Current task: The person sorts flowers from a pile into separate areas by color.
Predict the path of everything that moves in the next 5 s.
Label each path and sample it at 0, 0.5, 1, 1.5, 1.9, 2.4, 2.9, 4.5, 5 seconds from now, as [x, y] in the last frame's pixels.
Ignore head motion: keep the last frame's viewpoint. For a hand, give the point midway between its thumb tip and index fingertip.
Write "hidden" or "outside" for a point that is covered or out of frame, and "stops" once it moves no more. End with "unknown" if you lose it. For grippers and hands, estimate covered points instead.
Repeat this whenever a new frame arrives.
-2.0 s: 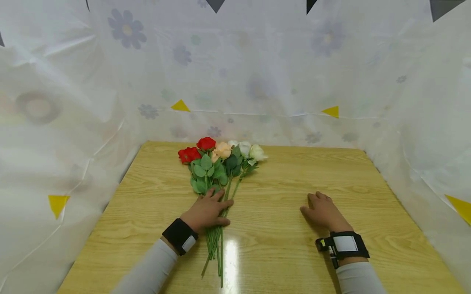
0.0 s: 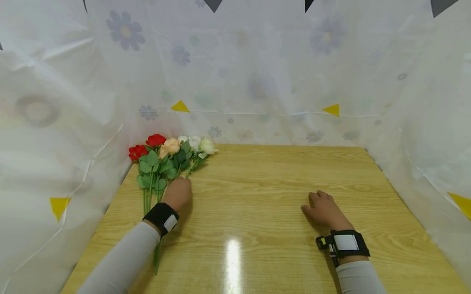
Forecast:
cream rose: [185, 178] [185, 178] [193, 181] [204, 170] [212, 161] [227, 161] [233, 163] [361, 183] [371, 191]
left hand: [188, 189] [186, 185] [195, 179] [207, 170] [215, 164] [231, 165] [239, 168] [167, 172] [150, 185]
right hand: [309, 200] [309, 200] [309, 200] [308, 200] [305, 196] [254, 192] [244, 197] [378, 205] unknown

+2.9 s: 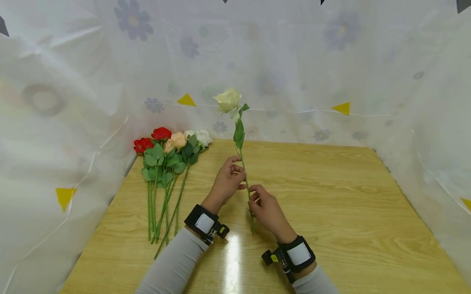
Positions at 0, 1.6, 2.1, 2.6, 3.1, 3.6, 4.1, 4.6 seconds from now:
cream rose: [242, 160] [373, 184] [383, 193] [392, 201] stops
red rose: [156, 180] [156, 180] [156, 180] [156, 177] [154, 176] [149, 171] [165, 163] [193, 161]
left hand: [246, 165] [173, 166] [155, 180] [159, 183] [154, 179] [151, 176] [170, 167] [195, 166]
right hand: [250, 195] [387, 207] unknown

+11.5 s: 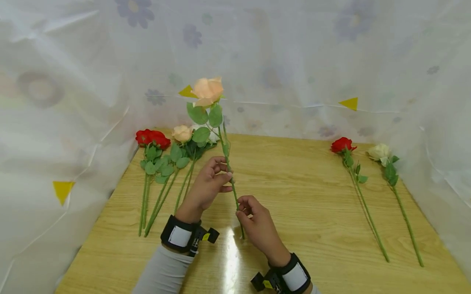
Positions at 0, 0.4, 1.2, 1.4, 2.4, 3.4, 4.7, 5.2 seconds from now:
peach rose: [226, 158] [237, 162] [303, 170] [319, 178] [327, 191] stops
white rose with dark leaves: [185, 181] [185, 181] [185, 181] [185, 181] [184, 181] [183, 176] [230, 160] [234, 163]
left hand: [232, 168] [241, 169] [201, 169] [194, 171] [189, 188] [187, 174] [239, 176] [243, 178]
right hand: [239, 206] [244, 207] [312, 207] [329, 210] [340, 218] [333, 203] [245, 211] [249, 207]

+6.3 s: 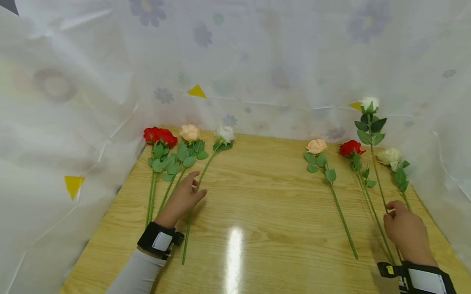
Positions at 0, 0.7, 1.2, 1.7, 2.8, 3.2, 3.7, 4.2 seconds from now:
white rose with dark leaves: [379, 181] [400, 199] [414, 210] stops
white rose with curved stem: [197, 188] [197, 188] [202, 187] [201, 186] [216, 164] [221, 149] [225, 148] [236, 154]
left hand: [206, 181] [204, 181] [203, 185] [202, 183] [218, 165] [225, 159] [231, 156] [241, 162]

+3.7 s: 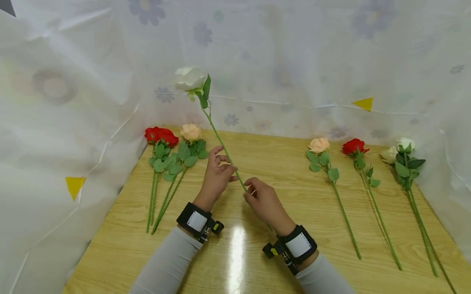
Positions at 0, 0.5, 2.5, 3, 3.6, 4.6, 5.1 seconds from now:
white rose with curved stem: [224, 150] [236, 156] [414, 203] [411, 206] stops
peach rose: [179, 175] [179, 175] [181, 175] [185, 175] [195, 176] [226, 165] [244, 168]
left hand: [233, 156] [242, 162] [182, 180] [186, 179] [198, 173] [229, 164] [246, 170]
right hand: [246, 191] [252, 192] [434, 237] [429, 237] [425, 238] [306, 190] [259, 194]

